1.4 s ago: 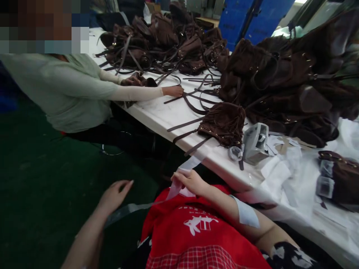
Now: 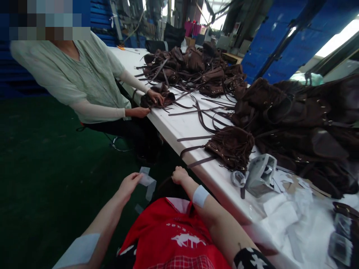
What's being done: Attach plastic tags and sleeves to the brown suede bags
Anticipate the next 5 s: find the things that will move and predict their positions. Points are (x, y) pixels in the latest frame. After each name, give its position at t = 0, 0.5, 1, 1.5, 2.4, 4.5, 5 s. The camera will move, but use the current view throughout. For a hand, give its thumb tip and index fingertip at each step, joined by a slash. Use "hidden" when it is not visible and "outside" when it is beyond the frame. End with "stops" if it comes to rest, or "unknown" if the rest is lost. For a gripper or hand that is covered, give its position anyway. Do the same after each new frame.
long clear plastic sleeve: (149, 188) (128, 189) (145, 186) (152, 191) (128, 209) (158, 187) (159, 183)
left hand: (144, 173)/(143, 176) (127, 172)/(125, 172) (150, 183)/(150, 186) (160, 184)/(161, 185) (147, 193)/(145, 196) (170, 181)/(166, 182) (173, 164)/(175, 174)
right hand: (171, 176)/(173, 176) (164, 179)/(163, 181) (181, 162)/(179, 163) (163, 173)/(159, 173) (179, 161)/(171, 158) (183, 155)/(173, 161) (186, 157)/(177, 160)

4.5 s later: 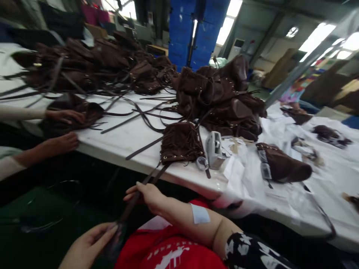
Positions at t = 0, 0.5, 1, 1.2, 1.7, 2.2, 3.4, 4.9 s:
long clear plastic sleeve: (114, 242) (115, 234) (118, 230) (129, 217) (123, 230) (111, 228) (138, 200) (116, 237)
brown suede fringed bag with straps: (181, 143) (177, 145) (176, 146) (175, 146) (174, 148) (174, 148) (175, 147) (179, 143)
left hand: (129, 221)/(127, 223) (124, 198)/(137, 204) (124, 208)/(133, 218) (130, 199)/(136, 210) (122, 220)/(134, 233) (113, 232)/(112, 234) (135, 209)/(137, 214) (100, 262)/outside
right hand: (136, 178)/(126, 192) (138, 180)/(129, 189) (140, 177)/(131, 183) (143, 177)/(134, 181) (151, 170)/(142, 173) (145, 176)/(137, 178) (126, 205)/(119, 204) (130, 194)/(109, 219)

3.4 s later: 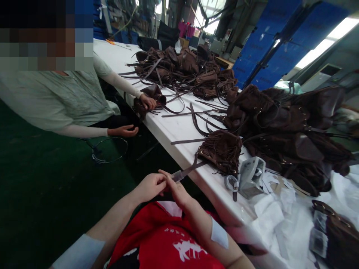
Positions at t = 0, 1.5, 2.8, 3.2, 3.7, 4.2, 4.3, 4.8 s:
long clear plastic sleeve: (175, 177) (153, 193) (157, 174) (170, 189) (164, 188) (172, 197) (168, 190) (174, 188)
left hand: (171, 182)/(169, 187) (144, 201)/(138, 220) (156, 173)/(158, 184) (144, 146)/(149, 148) (149, 159)/(151, 167) (174, 178)/(171, 188) (161, 170)/(158, 179) (174, 181)/(165, 192)
right hand: (169, 175)/(162, 171) (168, 169)/(153, 178) (154, 201)/(145, 195) (174, 205)/(169, 211) (183, 211)/(181, 207) (173, 210)/(173, 206) (181, 204)/(181, 199) (179, 199)/(176, 189)

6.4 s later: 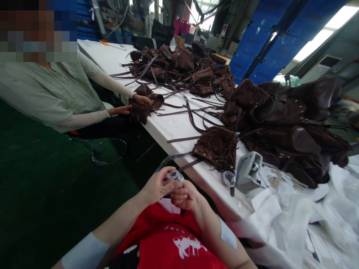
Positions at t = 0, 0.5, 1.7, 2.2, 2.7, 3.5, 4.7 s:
long clear plastic sleeve: (174, 179) (163, 175) (171, 174) (166, 170) (169, 173) (169, 194) (176, 179)
left hand: (178, 182)/(176, 175) (166, 165)/(169, 178) (176, 175)/(173, 177) (173, 168)/(172, 174) (175, 179)/(174, 169) (172, 193)/(166, 197) (177, 182)/(175, 182)
right hand: (173, 181)/(180, 189) (174, 176)/(174, 171) (172, 178)/(171, 187) (162, 185)/(160, 184) (179, 172)/(180, 178) (172, 196)/(172, 194) (179, 184)/(180, 184)

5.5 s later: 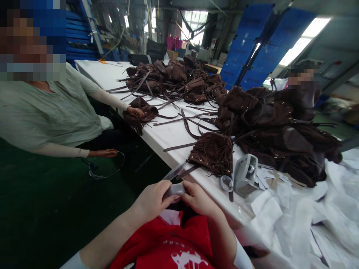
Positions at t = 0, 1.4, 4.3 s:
long clear plastic sleeve: (176, 191) (178, 183) (196, 203)
left hand: (176, 195)/(172, 196) (177, 189)/(174, 186) (198, 193)/(199, 201)
right hand: (179, 196)/(178, 196) (181, 194)/(176, 181) (207, 194)/(203, 208)

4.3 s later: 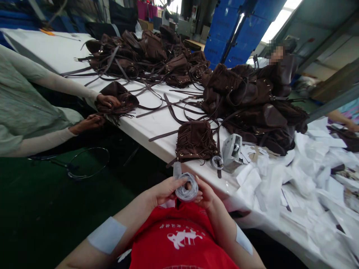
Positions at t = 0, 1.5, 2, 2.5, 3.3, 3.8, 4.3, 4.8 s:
long clear plastic sleeve: (186, 187) hidden hidden hidden (188, 164) (188, 165) (187, 171) (186, 175)
small brown cardboard strip: hidden hidden hidden (272, 181) (189, 172) (182, 162) (186, 166) (187, 173)
right hand: (196, 177)/(194, 189) (210, 174)/(207, 175) (259, 195)/(258, 192) (273, 187)/(265, 188) (189, 172)/(186, 169) (190, 181)/(190, 173) (189, 174)/(191, 174) (190, 177)/(188, 179)

